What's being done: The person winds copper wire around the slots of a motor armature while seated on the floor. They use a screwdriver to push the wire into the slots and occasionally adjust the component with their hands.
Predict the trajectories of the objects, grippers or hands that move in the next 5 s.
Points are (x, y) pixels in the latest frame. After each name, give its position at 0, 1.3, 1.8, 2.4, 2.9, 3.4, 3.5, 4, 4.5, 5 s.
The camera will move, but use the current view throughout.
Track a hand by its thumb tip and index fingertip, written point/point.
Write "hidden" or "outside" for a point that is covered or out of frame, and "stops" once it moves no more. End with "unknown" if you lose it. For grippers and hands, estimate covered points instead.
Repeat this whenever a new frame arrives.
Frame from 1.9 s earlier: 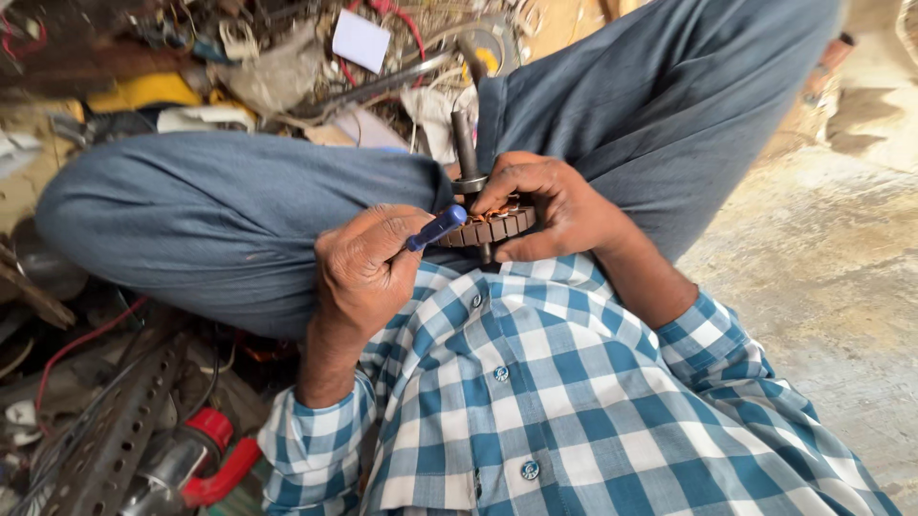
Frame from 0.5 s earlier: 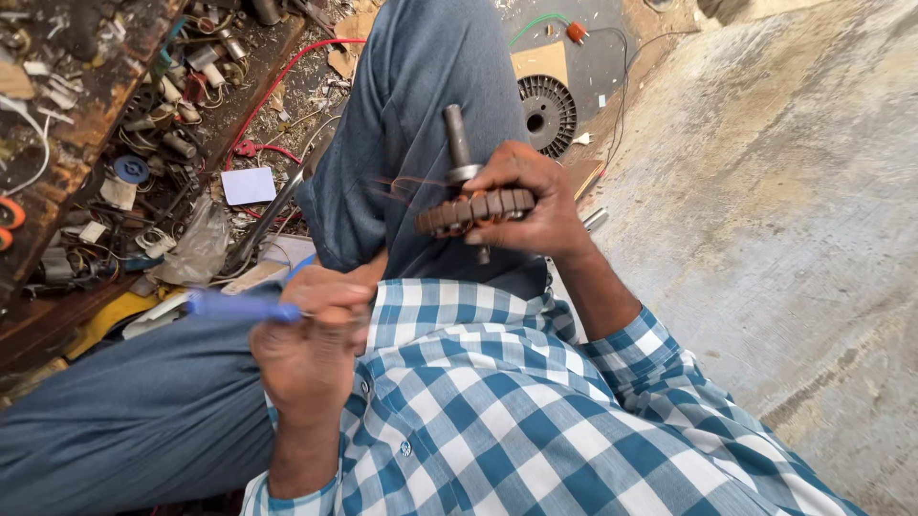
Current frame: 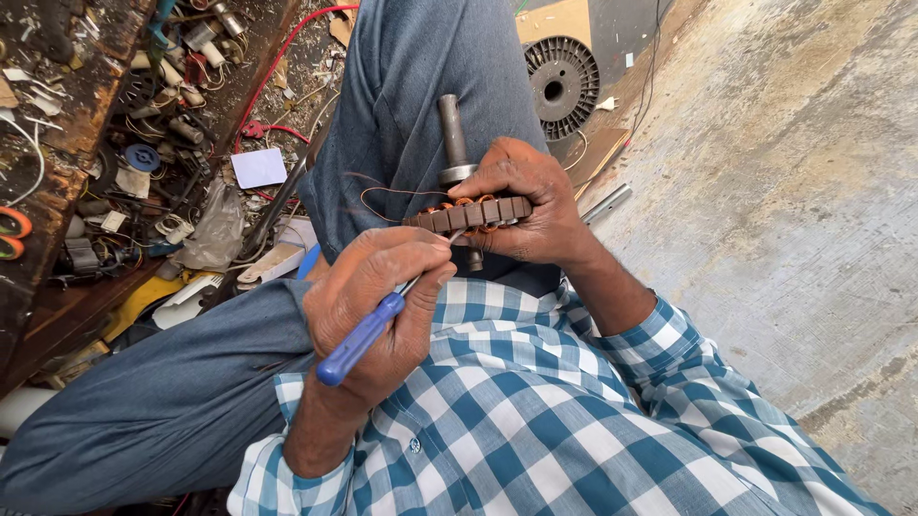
motor armature with shaft and copper windings: (468, 215) (467, 214) (459, 220) (447, 219) (416, 384) (343, 404) (331, 356) (422, 259) (359, 307) (424, 381)
blue-handled screwdriver: (377, 321) (377, 278) (450, 339) (211, 306) (193, 339) (176, 369) (172, 377) hidden hidden hidden
left hand: (457, 258)/(441, 251) (455, 257)/(430, 233) (469, 285)/(480, 267) (274, 256)/(250, 242) unknown
right hand: (457, 248)/(459, 194) (487, 242)/(466, 198) (472, 243)/(452, 200) (442, 240)/(442, 196) (435, 406)/(415, 366) (357, 425)/(329, 392) (333, 379)/(319, 339) (434, 274)/(427, 218) (374, 338)/(369, 283) (443, 409)/(424, 372)

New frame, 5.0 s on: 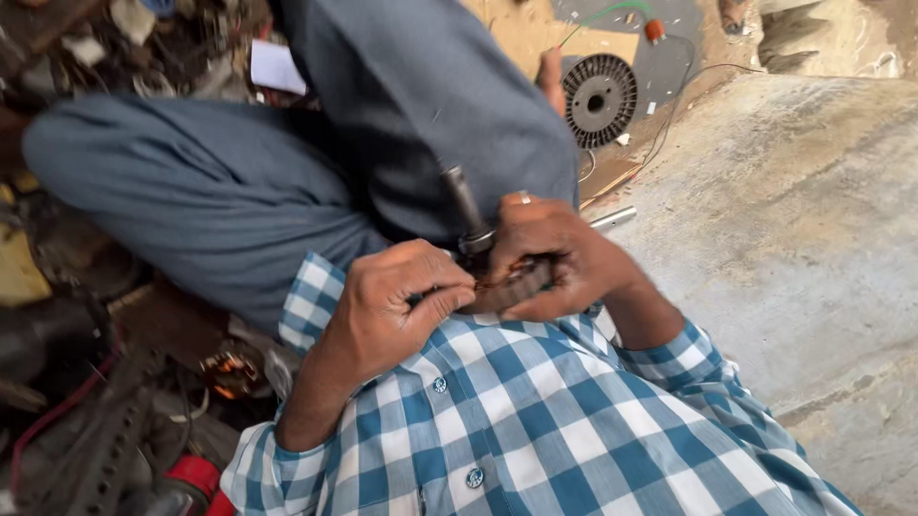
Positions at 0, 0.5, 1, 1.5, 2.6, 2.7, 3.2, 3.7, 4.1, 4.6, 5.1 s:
left hand: (465, 294)/(458, 282) (474, 278)/(467, 257) (472, 263)/(481, 259) (474, 256)/(481, 258) (492, 277)/(470, 284) (490, 274)/(479, 279) (484, 265)/(490, 261) (472, 274)/(478, 269) (472, 277)/(479, 270) (482, 269)/(478, 268) (481, 271)/(467, 274)

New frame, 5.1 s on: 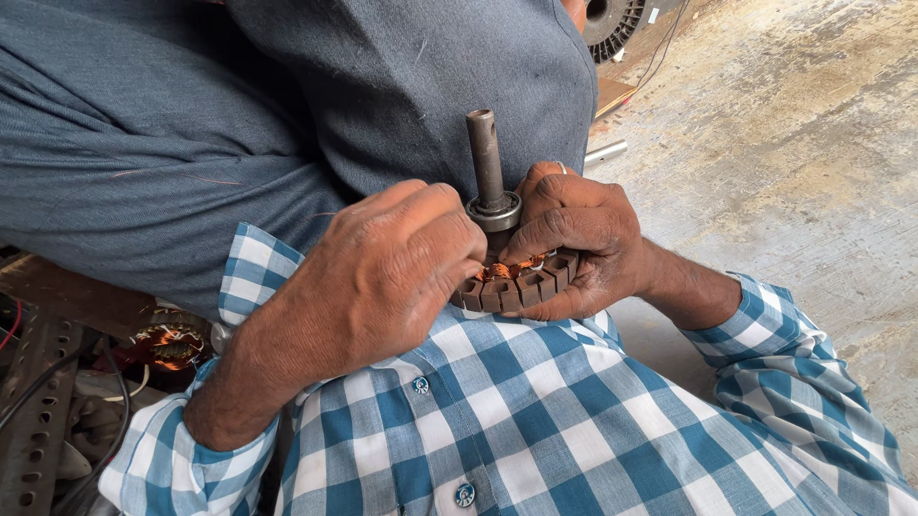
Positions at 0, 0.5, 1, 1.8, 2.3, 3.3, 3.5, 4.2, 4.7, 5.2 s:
motor armature with shaft and copper windings: (509, 278) (512, 281) (513, 278) (508, 260) (514, 237) (524, 225) (525, 224) (518, 235) (496, 236) (505, 233)
left hand: (476, 262)/(458, 265) (487, 274)/(479, 265) (479, 263)/(481, 260) (480, 242)/(482, 240) (490, 215)/(480, 217) (515, 204)/(513, 195) (512, 205)/(509, 195) (505, 228)/(509, 203) (470, 173)/(475, 164) (506, 279)/(508, 276)
right hand: (513, 318)/(512, 258) (514, 315)/(516, 260) (515, 312)/(512, 256) (517, 296)/(516, 236) (530, 274)/(529, 211) (535, 262)/(532, 201) (536, 260)/(532, 198) (515, 273)/(515, 214) (510, 280)/(506, 217) (506, 274)/(506, 213)

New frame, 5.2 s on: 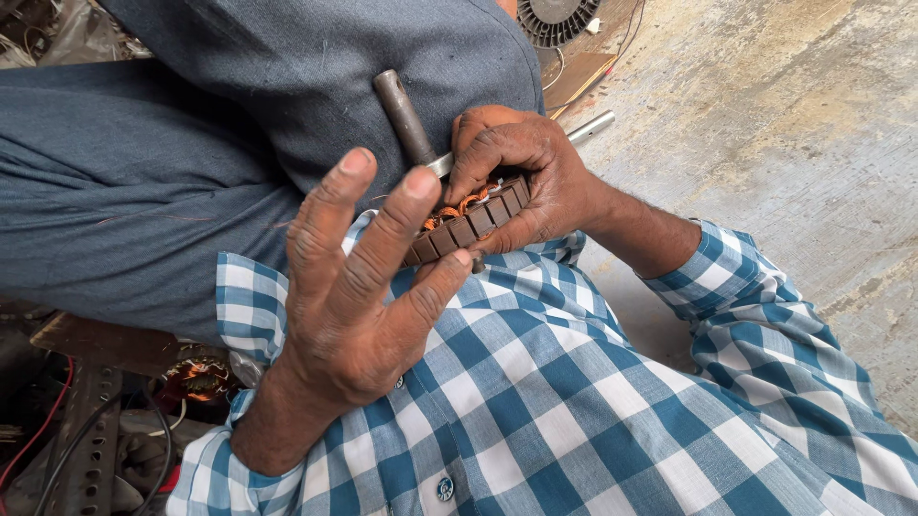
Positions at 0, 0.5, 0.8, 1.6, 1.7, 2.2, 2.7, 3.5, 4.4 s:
motor armature with shaft and copper windings: (459, 219) (455, 220) (463, 222) (444, 179) (442, 164) (435, 157) (417, 148) (426, 162) (425, 162)
left hand: (462, 263)/(464, 260) (463, 265)/(470, 261) (450, 271)/(463, 254) (397, 206)/(415, 196) (394, 198)/(413, 188) (394, 186)/(417, 176) (347, 157)/(343, 136) (283, 129)/(277, 116) (332, 201)/(317, 185)
right hand: (473, 260)/(461, 200) (470, 257)/(454, 198) (472, 253)/(457, 205) (463, 227)/(445, 175) (454, 211)/(437, 156) (459, 203)/(445, 152) (444, 185)/(435, 135) stops

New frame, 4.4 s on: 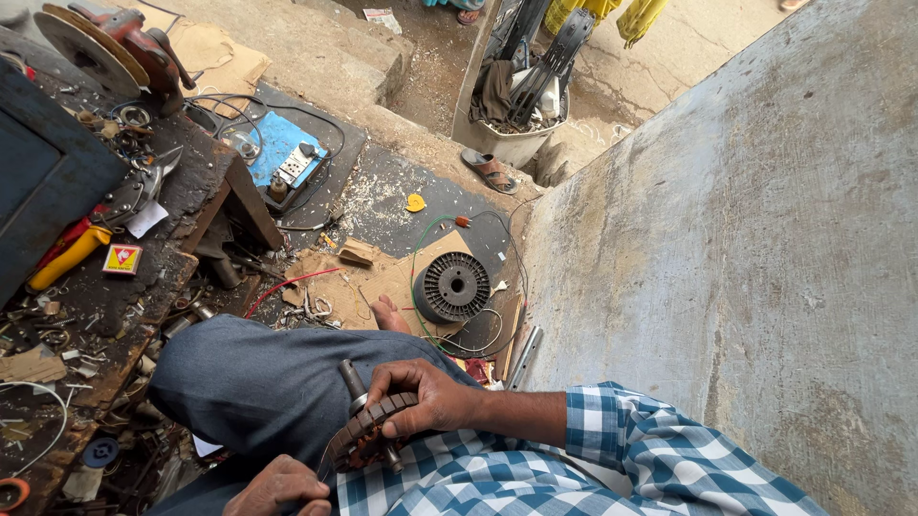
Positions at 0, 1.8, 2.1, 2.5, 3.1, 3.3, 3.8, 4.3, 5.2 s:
motor armature with shaft and copper windings: (373, 427) (374, 429) (377, 425) (394, 461) (378, 452) (383, 443) (383, 446) (389, 437) (402, 436)
left hand: (329, 482)/(319, 477) (226, 491)/(209, 482) (329, 433)/(329, 407) (359, 462)/(361, 453) (327, 452)/(322, 442) (349, 435)/(336, 429) (369, 494)/(358, 485) (365, 407)/(359, 413) (367, 414)/(370, 415)
right hand: (388, 432)/(374, 411) (388, 433)/(374, 411) (388, 434)/(375, 412) (400, 494)/(387, 454) (391, 480)/(365, 450) (396, 471)/(369, 441) (396, 467)/(369, 439) (408, 417)/(368, 394) outside

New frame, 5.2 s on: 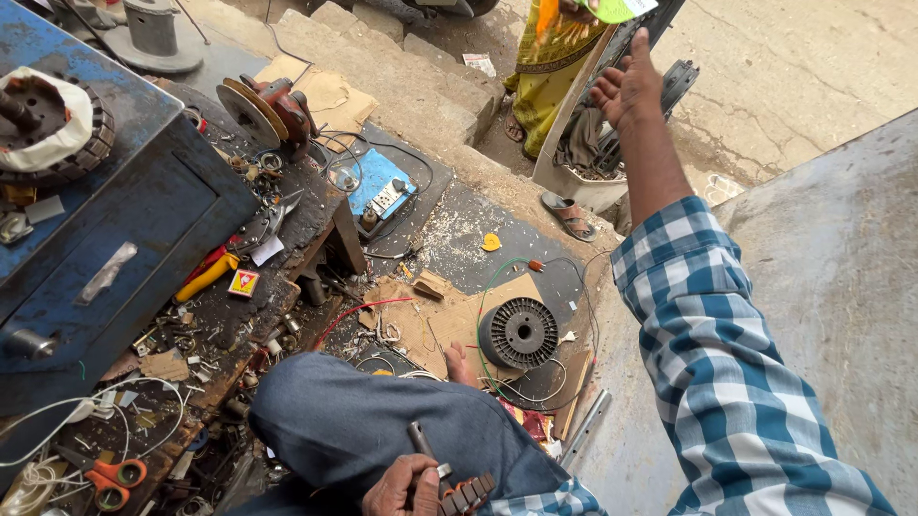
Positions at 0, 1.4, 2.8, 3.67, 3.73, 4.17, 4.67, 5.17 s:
motor armature with shaft and copper windings: (459, 492) (450, 497) (446, 497) (443, 505) (441, 508) (438, 509) (439, 510) (449, 490)
green and white card: (620, 7) (430, 270) (450, 281) (334, 296) (306, 297) (196, 313) stops
right hand: outside/(618, 22) (429, 265)/(425, 254) (469, 277)/(475, 250) (299, 283)/(300, 263) (262, 286)/(262, 266) (110, 324)/(112, 296) (183, 333)/(188, 296) (463, 506)/(453, 461)

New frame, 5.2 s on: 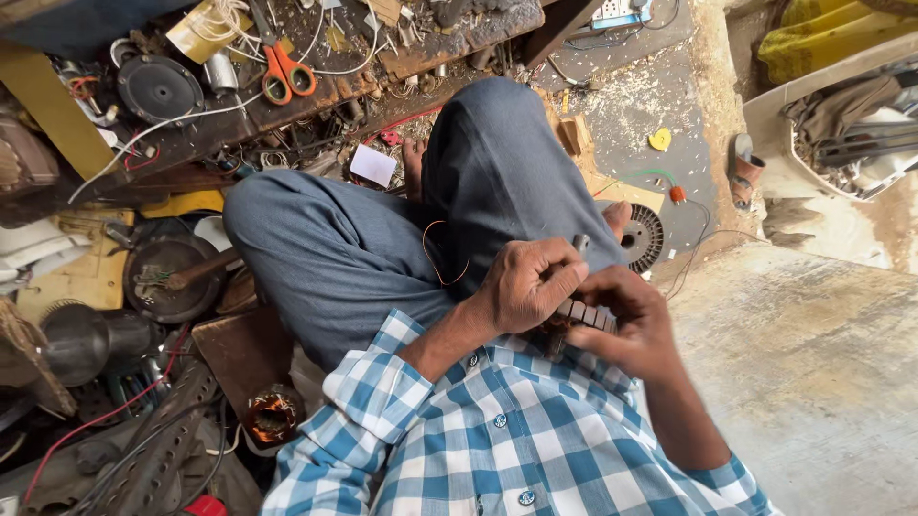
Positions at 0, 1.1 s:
left hand: (581, 267)/(574, 275) (567, 252)/(563, 255)
right hand: (577, 334)/(585, 294) (549, 327)/(561, 284)

